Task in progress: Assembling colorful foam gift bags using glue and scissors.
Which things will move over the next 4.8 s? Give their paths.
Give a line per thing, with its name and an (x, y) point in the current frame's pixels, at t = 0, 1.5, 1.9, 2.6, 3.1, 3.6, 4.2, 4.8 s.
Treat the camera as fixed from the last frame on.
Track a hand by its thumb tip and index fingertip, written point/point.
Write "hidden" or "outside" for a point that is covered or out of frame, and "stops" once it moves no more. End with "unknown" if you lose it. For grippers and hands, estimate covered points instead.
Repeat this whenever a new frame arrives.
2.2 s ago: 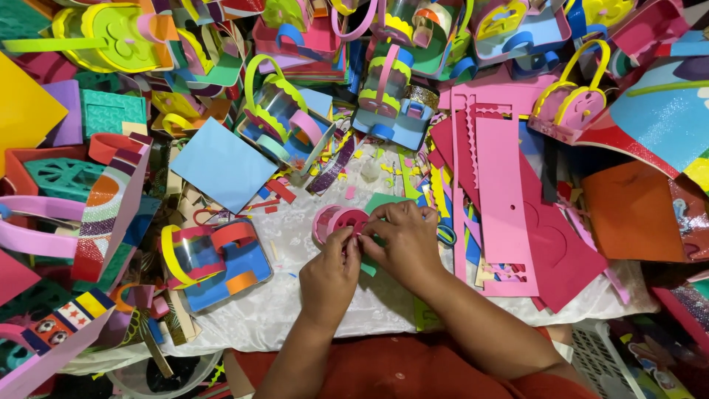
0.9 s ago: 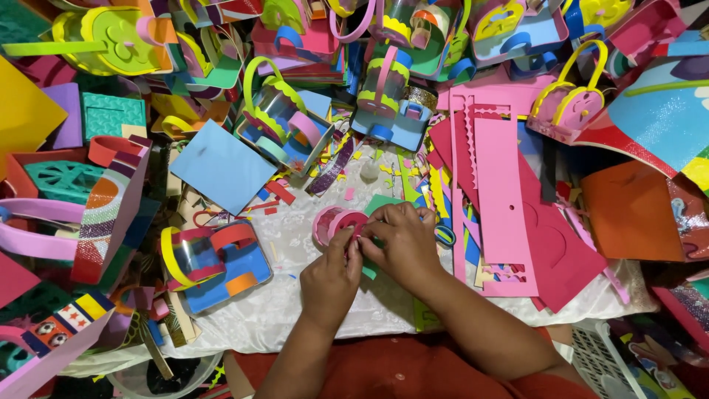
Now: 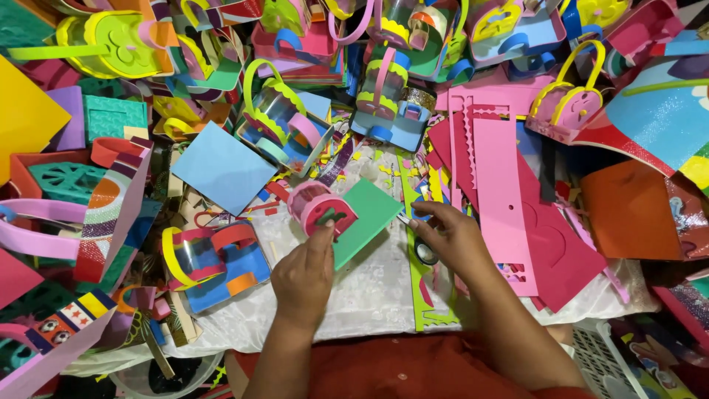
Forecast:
small pink foam basket with green base: (336, 216) (312, 212) stops
pink foam sheet with cutouts: (496, 194) (504, 188) (500, 191) (489, 184) (491, 179) (491, 180) (492, 178) (487, 184)
narrow pink foam strip: hidden hidden hidden hidden (466, 223) (461, 213) (482, 191) (497, 212)
left hand: (325, 240)/(329, 226) (486, 230)/(478, 211) (453, 215)/(440, 198) (459, 194)/(455, 194) (438, 189)/(442, 196) (462, 209)/(457, 212) (481, 246)/(464, 234) (464, 248)/(455, 243)
right hand: (414, 225)/(412, 204) (514, 209)/(519, 192) (516, 206)/(524, 183) (464, 208)/(463, 207) (474, 193)/(475, 200) (468, 204)/(469, 207) (473, 191)/(477, 194) (486, 180)/(487, 183)

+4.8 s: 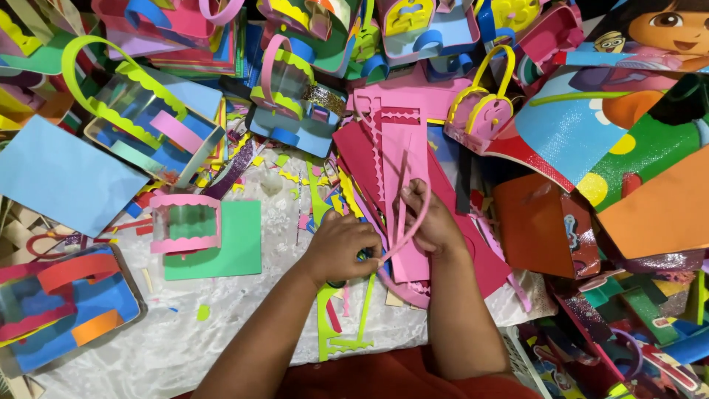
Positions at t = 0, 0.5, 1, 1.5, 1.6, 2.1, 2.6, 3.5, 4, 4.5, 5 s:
small pink foam basket with green base: (199, 231) (199, 231) (205, 229) (219, 227) (222, 232) (242, 271) (247, 285) (252, 289) stops
narrow pink foam strip: (417, 222) (425, 190) (391, 202) (286, 254) stops
small white glue bottle: (271, 185) (271, 185) (271, 185) (271, 185) (271, 185) (277, 187) (300, 211) (267, 227) stops
left hand: (380, 264)/(372, 258) (380, 236)/(357, 230) (168, 275)/(151, 210) (190, 259)/(169, 215) (195, 271)/(171, 225) (183, 266)/(186, 244) (194, 273)/(207, 259) (205, 277)/(218, 267) stops
right hand: (405, 189)/(406, 192) (425, 176)/(418, 184) (381, 223)/(382, 184) (293, 204)/(297, 167) (284, 202)/(292, 159) (277, 202)/(268, 179) (301, 216)/(296, 191) (266, 228)/(266, 214) (271, 226)/(269, 212) stops

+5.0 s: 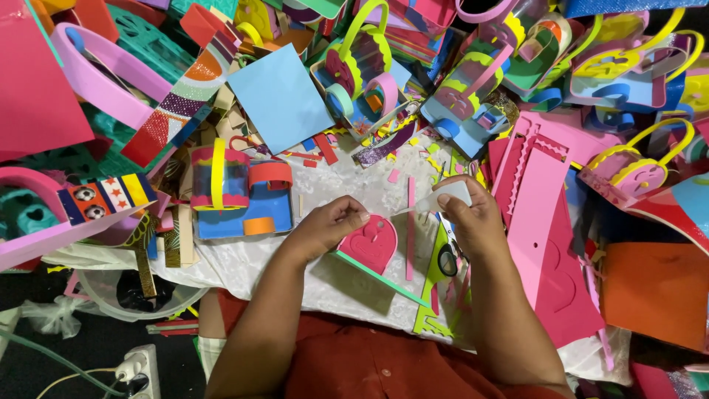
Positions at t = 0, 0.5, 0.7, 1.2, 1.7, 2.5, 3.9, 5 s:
narrow pink foam strip: (410, 228) (410, 228) (410, 228) (410, 228) (410, 228) (410, 223) (419, 175) (428, 177)
small white glue bottle: (448, 197) (450, 195) (450, 196) (450, 195) (435, 167) (420, 167) stops
left hand: (367, 218)/(366, 217) (367, 219)/(367, 217) (367, 219)/(366, 217) (368, 218)/(366, 217) (367, 219)/(366, 217) (370, 223)/(379, 214) (377, 226)/(381, 219) (381, 242)/(386, 223)
right hand: (441, 199)/(438, 186) (442, 196)/(439, 183) (441, 196)/(438, 183) (442, 197)/(439, 182) (428, 179)/(450, 167) (409, 239)/(418, 239) (404, 198)/(408, 175) (396, 231)/(410, 186)

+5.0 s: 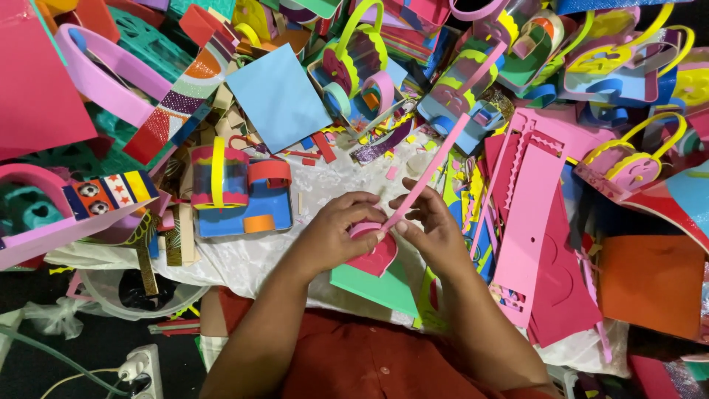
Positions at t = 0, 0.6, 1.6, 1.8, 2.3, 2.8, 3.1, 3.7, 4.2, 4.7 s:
small pink foam basket with green base: (372, 255) (381, 231) (366, 192) (371, 194) (379, 204) (379, 213) stops
narrow pink foam strip: (425, 174) (436, 294) (405, 281) (409, 281) (412, 275) (414, 277) stops
small white glue bottle: (417, 163) (417, 163) (417, 163) (424, 162) (456, 193) (494, 229) (479, 224) (468, 219) stops
left hand: (380, 239)/(385, 220) (386, 251)/(391, 207) (369, 226)/(384, 233) (376, 232)/(397, 251) (388, 246)/(404, 259) (386, 242)/(403, 261) (389, 243)/(405, 260) (397, 250)/(404, 259) (397, 251)/(404, 259) (400, 256)/(403, 260)
right hand: (394, 227)/(408, 183) (389, 259)/(403, 185) (430, 181)/(455, 160) (417, 171)/(441, 143) (452, 204)/(446, 178) (489, 237)/(487, 216) (470, 230)/(471, 214) (455, 225)/(458, 210) (464, 223)/(466, 209) (461, 226)/(463, 212)

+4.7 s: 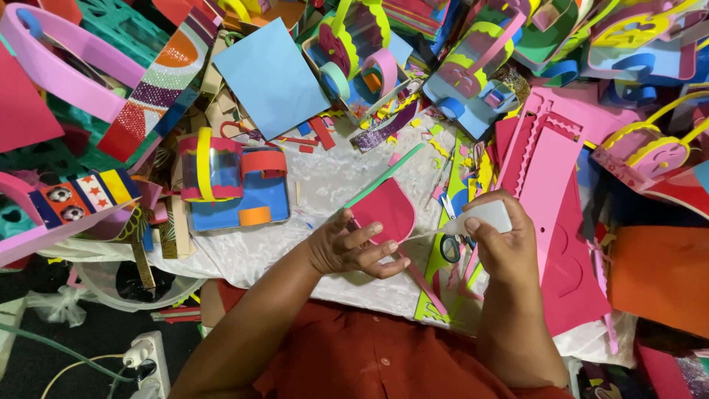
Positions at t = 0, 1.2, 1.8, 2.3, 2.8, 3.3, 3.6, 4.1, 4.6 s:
small pink foam basket with green base: (384, 209) (395, 110) (407, 144) (417, 161) (420, 165) (421, 162) (399, 145) (386, 153) (380, 161)
narrow pink foam strip: (422, 282) (454, 213) (437, 213) (436, 207) (437, 207) (442, 217) (418, 204) (347, 104) (385, 140)
small white glue bottle: (481, 219) (434, 146) stops
left hand: (403, 254)/(405, 258) (406, 163)/(423, 204) (426, 222)/(426, 228) (424, 212)/(442, 244) (428, 212)/(444, 242) (429, 210)/(445, 247) (406, 198)/(410, 232) (368, 161)/(310, 85) (366, 180)/(365, 105)
right hand: (467, 222)/(471, 207) (454, 222)/(490, 169) (453, 235)/(441, 231) (441, 212)/(448, 233) (440, 211)/(451, 231) (439, 210)/(452, 229) (478, 198)/(460, 203) (491, 171)/(486, 166) (469, 170)/(471, 162)

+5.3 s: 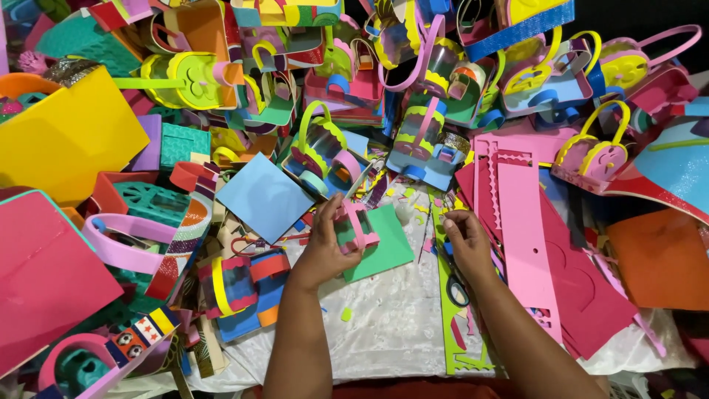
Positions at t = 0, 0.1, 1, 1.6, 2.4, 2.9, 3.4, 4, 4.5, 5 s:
small pink foam basket with green base: (364, 233) (366, 233) (365, 237) (365, 238) (364, 238) (364, 238) (364, 239) (364, 240) (367, 242) (397, 244)
narrow pink foam strip: (354, 222) (355, 222) (356, 226) (355, 227) (353, 227) (352, 228) (350, 230) (350, 231) (348, 230) (373, 234)
left hand: (361, 255)/(340, 199) (360, 256)/(337, 197) (365, 262)/(345, 199) (367, 264)/(346, 196) (369, 269)/(338, 196) (371, 269)/(334, 192) (367, 267)/(336, 195) (365, 267)/(335, 195) (364, 264)/(338, 195) (352, 242)/(311, 219)
right hand: (448, 222)/(446, 215) (448, 221)/(447, 215) (447, 221)/(446, 214) (448, 220)/(446, 214) (447, 221)/(445, 214) (447, 220)/(446, 214) (447, 221)/(446, 214) (446, 220)/(445, 213) (449, 220)/(448, 212) (629, 207)/(617, 204)

